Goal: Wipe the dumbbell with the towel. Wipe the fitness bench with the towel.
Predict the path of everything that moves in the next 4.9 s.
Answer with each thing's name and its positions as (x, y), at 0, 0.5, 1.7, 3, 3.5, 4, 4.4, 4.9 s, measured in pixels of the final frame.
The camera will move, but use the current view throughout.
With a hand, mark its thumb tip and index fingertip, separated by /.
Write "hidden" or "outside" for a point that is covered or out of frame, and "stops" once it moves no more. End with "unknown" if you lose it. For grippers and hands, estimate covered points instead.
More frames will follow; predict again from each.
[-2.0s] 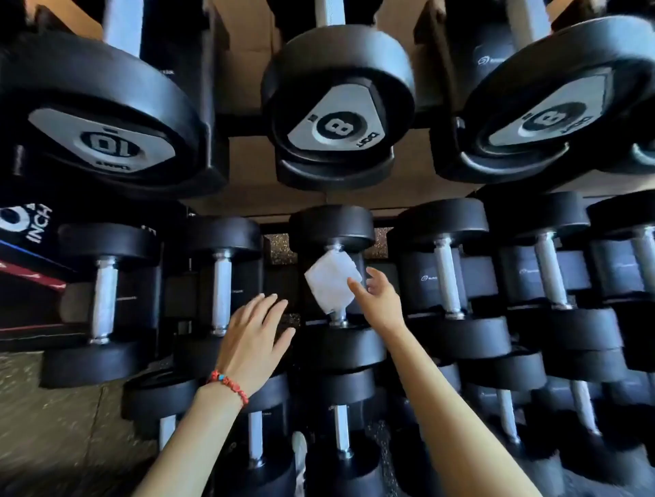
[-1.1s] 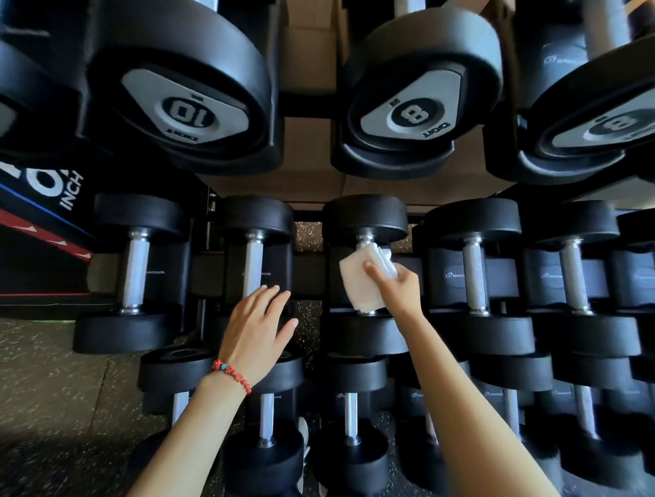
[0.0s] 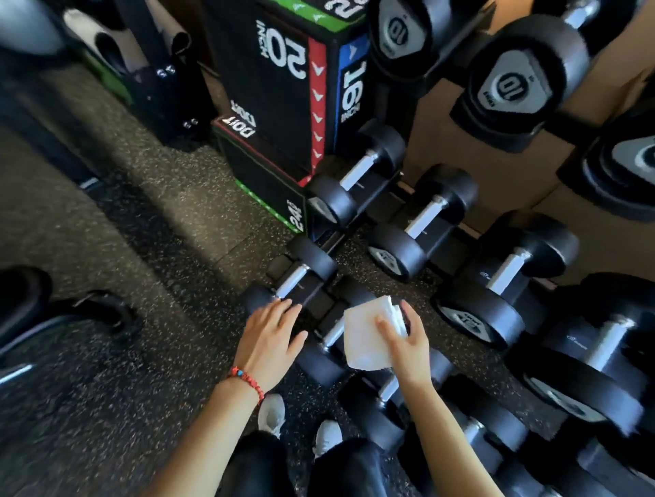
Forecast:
folded white towel: (372, 333) (183, 341) outside (4, 283) outside outside outside outside
left hand: (298, 339)/(294, 312) (111, 372)/(102, 351) outside outside outside outside outside outside
right hand: (378, 314)/(394, 301) (199, 319)/(198, 309) outside (9, 294)/(9, 281) outside outside outside outside

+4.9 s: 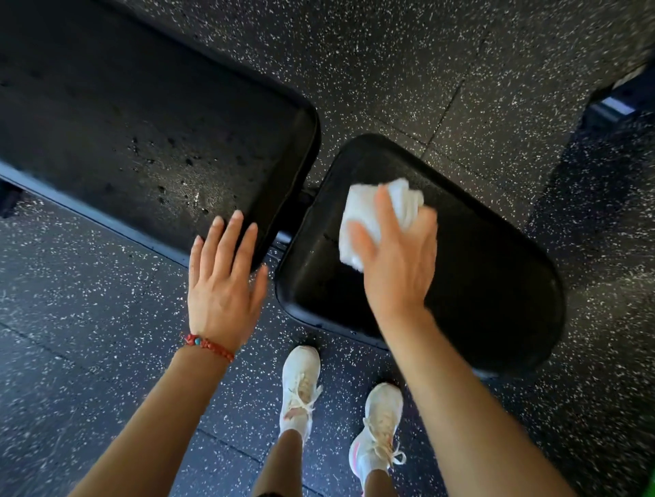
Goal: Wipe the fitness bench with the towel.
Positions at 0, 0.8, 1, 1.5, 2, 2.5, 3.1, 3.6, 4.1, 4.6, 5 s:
folded white towel: (377, 222) (346, 215) (363, 244) (486, 331) (438, 311) (255, 232) (233, 172) (225, 93) (181, 88) (163, 90) (165, 109)
left hand: (261, 261)/(248, 226) (275, 268)/(263, 234) (312, 297)/(301, 261) (350, 318)/(334, 277) (308, 307)/(289, 262) (179, 234)/(165, 201) (153, 208)/(144, 177) (107, 190)/(95, 158) (107, 188)/(94, 160) (76, 167)/(76, 144) (44, 132)/(39, 112)
right hand: (352, 224)/(378, 188) (323, 224)/(347, 186) (342, 262)/(361, 217) (458, 334)/(489, 304) (407, 315)/(444, 274) (227, 236)/(259, 196) (207, 181)/(232, 143) (198, 94)/(224, 60) (161, 98)/(173, 59) (152, 108)/(155, 58) (141, 123)/(165, 87)

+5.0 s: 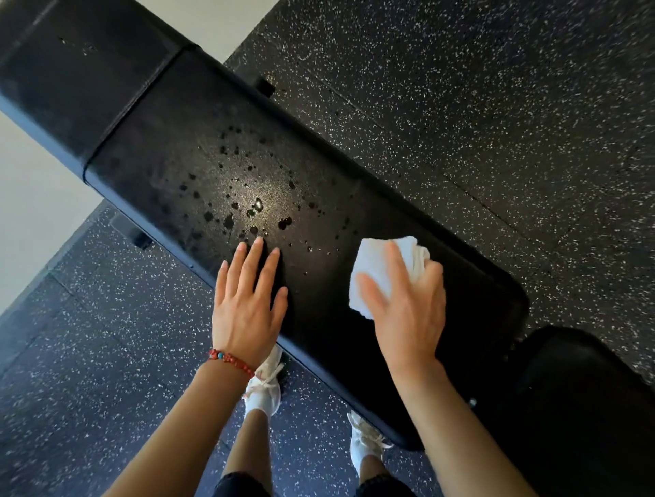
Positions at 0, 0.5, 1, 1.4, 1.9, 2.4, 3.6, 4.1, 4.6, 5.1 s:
folded white towel: (385, 274) (333, 280) (345, 214) (301, 263) (266, 271) (220, 261) (210, 198) (204, 167) (206, 100) (129, 151)
left hand: (284, 284)/(271, 253) (261, 265)/(260, 233) (251, 258)/(256, 224) (216, 247)/(222, 212) (197, 232)/(203, 202) (173, 213)/(189, 184) (157, 179)/(170, 152) (121, 133)/(130, 110) (109, 132)/(127, 110) (81, 141)/(100, 118)
right hand: (359, 282)/(388, 253) (308, 279)/(343, 256) (322, 209)/(359, 191) (278, 257)/(313, 238) (242, 263)/(279, 248) (199, 247)/(241, 246) (186, 192)/(225, 181) (180, 164)/(216, 149) (188, 89)/(226, 79) (106, 137)/(149, 141)

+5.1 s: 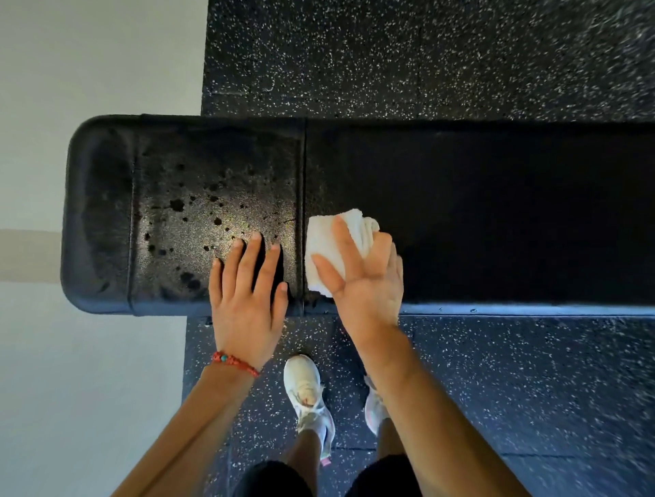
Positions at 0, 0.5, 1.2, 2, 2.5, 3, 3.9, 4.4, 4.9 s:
folded white towel: (339, 250) (354, 282) (454, 309) (279, 261) (265, 267) (246, 217) (182, 165) (165, 267) (257, 294)
left hand: (279, 276)/(269, 243) (291, 293)/(280, 257) (280, 312)/(267, 275) (150, 269)/(146, 237) (151, 262)/(142, 227) (142, 254)/(137, 220) (108, 243)/(117, 213) (102, 264)/(109, 229) (112, 271)/(120, 235)
right hand: (319, 252)/(339, 228) (325, 284)/(352, 256) (424, 313)/(455, 287) (246, 262)/(281, 231) (234, 262)/(274, 236) (216, 219)/(254, 193) (151, 163)/(188, 135) (133, 268)/(176, 240) (226, 286)/(273, 267)

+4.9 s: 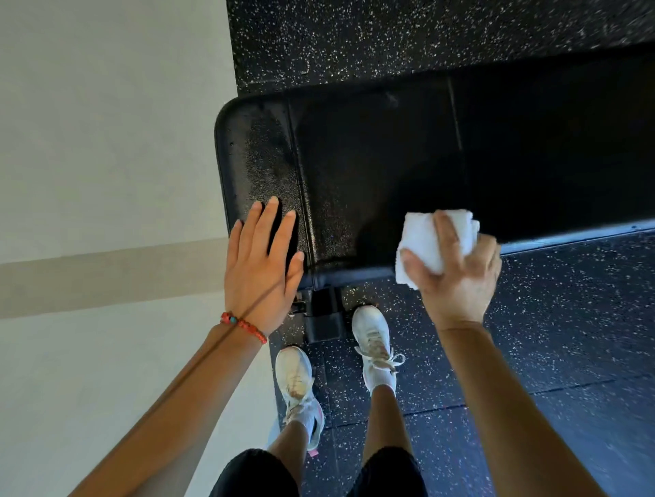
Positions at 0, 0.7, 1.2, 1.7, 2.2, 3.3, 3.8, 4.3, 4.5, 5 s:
folded white towel: (435, 247) (352, 210) (386, 134) (426, 218) (569, 402) hidden hidden hidden hidden hidden
left hand: (296, 247)/(286, 214) (302, 213)/(286, 185) (302, 213)/(287, 186) (318, 243)/(301, 217) (433, 366)/(403, 298) unknown
right hand: (406, 243)/(439, 220) (326, 209)/(352, 176) (359, 136)/(388, 100) (398, 211)/(429, 181) (534, 378)/(583, 350) unknown

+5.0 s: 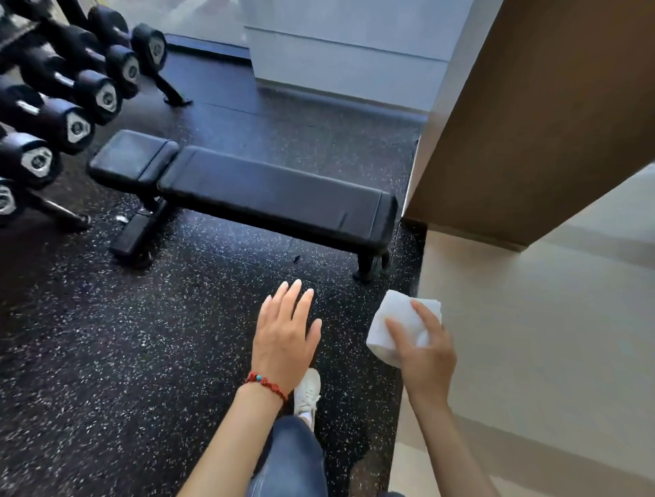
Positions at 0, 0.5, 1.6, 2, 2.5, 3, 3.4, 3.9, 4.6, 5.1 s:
folded white towel: (403, 327) (421, 221) (384, 228) (387, 205) (381, 227) (364, 206) (356, 224) (342, 216) (325, 218) (314, 211)
left hand: (317, 317)/(308, 296) (356, 205)/(348, 199) (359, 217)/(356, 210) (357, 223)/(356, 212) (351, 219)/(350, 210) (330, 219)/(328, 209) (329, 217)/(327, 209) (311, 215)/(307, 206) (292, 209)/(289, 200) (281, 209)/(277, 200)
right hand: (387, 321)/(409, 300) (408, 217)/(427, 205) (375, 229)/(386, 218) (379, 201)/(390, 196) (375, 226)/(384, 220) (354, 205)/(366, 200) (346, 222)/(357, 219) (334, 215)/(342, 210) (317, 218)/(325, 212) (306, 210)/(316, 205)

